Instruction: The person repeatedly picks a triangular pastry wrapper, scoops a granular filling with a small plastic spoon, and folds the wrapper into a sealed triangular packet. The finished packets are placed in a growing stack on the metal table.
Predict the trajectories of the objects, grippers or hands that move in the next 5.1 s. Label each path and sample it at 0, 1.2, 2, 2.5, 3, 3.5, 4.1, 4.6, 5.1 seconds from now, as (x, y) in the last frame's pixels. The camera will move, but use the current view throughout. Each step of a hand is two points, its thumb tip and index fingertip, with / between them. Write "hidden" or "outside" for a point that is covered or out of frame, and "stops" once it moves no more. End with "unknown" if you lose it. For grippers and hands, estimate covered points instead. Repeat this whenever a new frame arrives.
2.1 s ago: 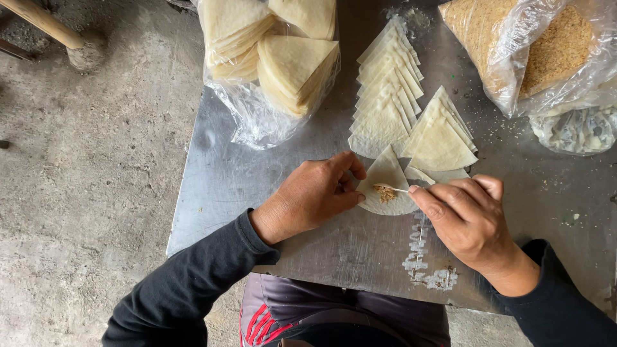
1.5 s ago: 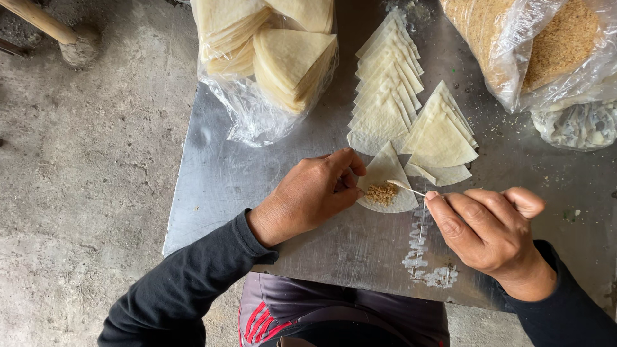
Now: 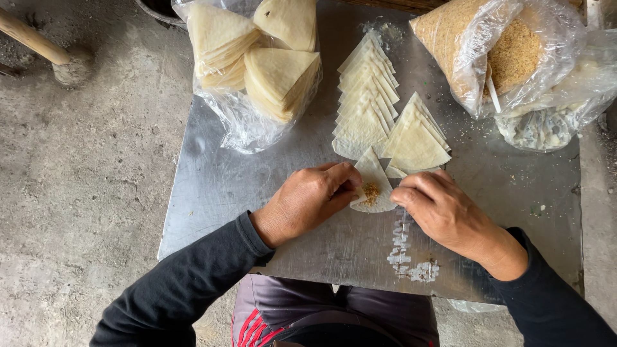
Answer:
left hand: (355, 196)/(354, 184) (356, 202)/(355, 187) (348, 212)/(359, 193) (358, 205)/(360, 189) (364, 206)/(360, 190) (360, 210)/(363, 189) (363, 200)/(361, 188) (363, 208)/(363, 192) (361, 196)/(357, 187)
right hand: (403, 205)/(395, 194) (376, 206)/(384, 190) (376, 220)/(373, 201) (372, 222)/(372, 198) (371, 211)/(373, 194) (378, 205)/(374, 195) (378, 203)/(379, 192) (372, 214)/(374, 203) (372, 208)/(375, 200)

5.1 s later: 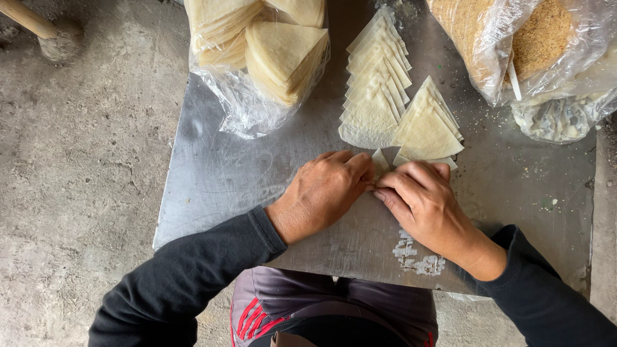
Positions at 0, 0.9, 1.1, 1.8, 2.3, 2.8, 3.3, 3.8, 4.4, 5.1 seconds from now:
left hand: (366, 184)/(363, 175) (368, 175)/(361, 164) (369, 174)/(364, 163) (365, 186)/(360, 173) (364, 189)/(357, 177) (361, 180)/(368, 161) (369, 175)/(368, 158) (339, 132)/(333, 120) (339, 132)/(332, 120) (344, 140)/(342, 126)
right hand: (377, 197)/(381, 189) (379, 186)/(383, 175) (381, 182)/(382, 171) (375, 196)/(380, 186) (379, 192)/(383, 179) (377, 192)/(378, 157) (379, 178)/(386, 162) unknown

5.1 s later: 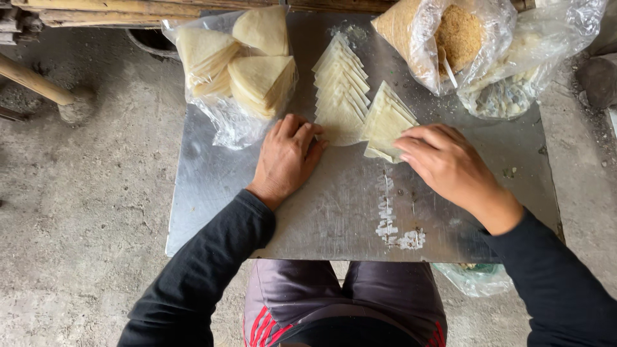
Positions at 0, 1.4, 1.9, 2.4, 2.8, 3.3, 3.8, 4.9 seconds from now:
small white plastic spoon: (448, 70) (448, 70) (448, 70) (452, 60) (450, 70) (457, 69) (455, 73) (365, 171)
triangular pastry wrapper: (390, 133) (355, 144) (351, 159) (354, 168) stops
left hand: (322, 144)/(318, 132) (330, 154)/(335, 151) (339, 169)/(335, 164) (337, 174)/(333, 169) (335, 176)/(331, 164) (335, 175)/(329, 162) (335, 176)/(330, 163) (332, 179)/(328, 169)
right hand: (406, 162)/(400, 145) (354, 171)/(349, 160) (352, 187)/(344, 177) (463, 75)/(465, 67) (462, 75)/(462, 71) (471, 71)/(466, 67) (470, 74)/(468, 72) (390, 180)/(386, 171)

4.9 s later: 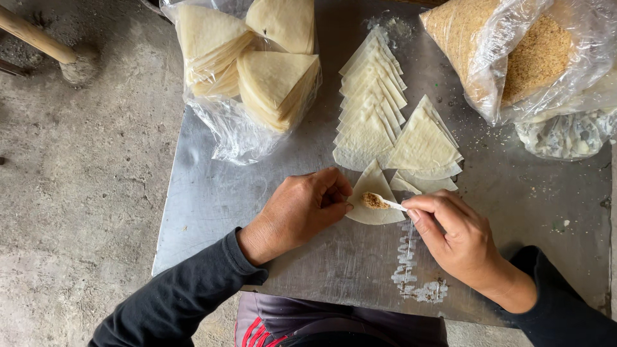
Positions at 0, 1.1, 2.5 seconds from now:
small white plastic spoon: (388, 202) (502, 134) (513, 102)
left hand: (347, 208)/(344, 194) (349, 200)/(349, 191) (359, 219)/(363, 206)
right hand: (414, 213)/(411, 203) (522, 163)/(524, 157) (391, 216)/(384, 201)

